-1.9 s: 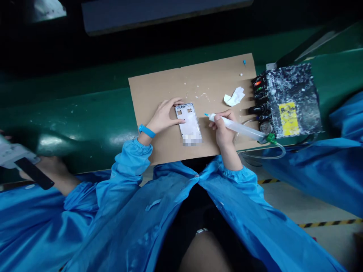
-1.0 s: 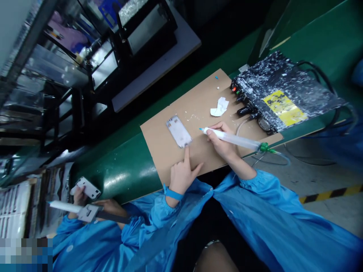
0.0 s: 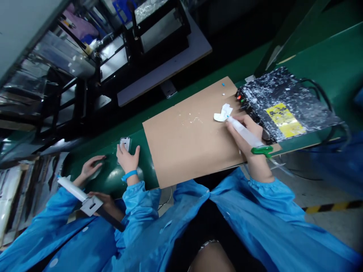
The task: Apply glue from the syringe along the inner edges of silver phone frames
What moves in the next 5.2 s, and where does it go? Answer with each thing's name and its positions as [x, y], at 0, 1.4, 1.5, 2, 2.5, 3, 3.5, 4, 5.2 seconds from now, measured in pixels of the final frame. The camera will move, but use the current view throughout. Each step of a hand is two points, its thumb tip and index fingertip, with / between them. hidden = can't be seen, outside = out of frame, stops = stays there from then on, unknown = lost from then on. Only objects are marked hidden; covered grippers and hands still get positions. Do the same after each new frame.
glue syringe with blue tip: [245, 134] [245, 138] [247, 143] [213, 133] [210, 137] stops
right hand: [228, 124]/[231, 121] [227, 128]/[233, 126] [225, 130]/[231, 128] [191, 134]/[199, 134] [189, 136]/[199, 137] stops

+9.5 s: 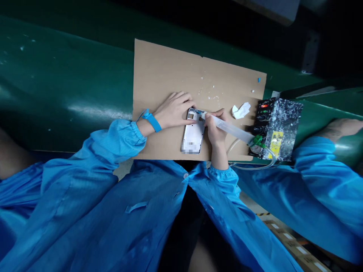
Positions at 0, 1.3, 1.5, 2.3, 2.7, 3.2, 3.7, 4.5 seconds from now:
glue syringe with blue tip: [229, 128] [238, 133] [245, 137] [243, 157] [246, 144] [242, 135] [243, 139] [247, 139]
silver phone frame: [194, 131] [200, 134] [258, 19] stops
left hand: [195, 121]/[195, 110] [194, 121]/[193, 109] [185, 95]/[182, 79] [183, 88]/[184, 75] [221, 116]/[219, 113] [227, 110]/[224, 110] [227, 112]/[225, 112] [228, 114]/[228, 115]
right hand: [207, 113]/[210, 120] [226, 113]/[223, 119] [235, 114]/[230, 120] [243, 135]/[234, 135] [248, 130]/[245, 125] [236, 123]/[235, 120] [238, 124]/[237, 123] [240, 124]/[237, 124]

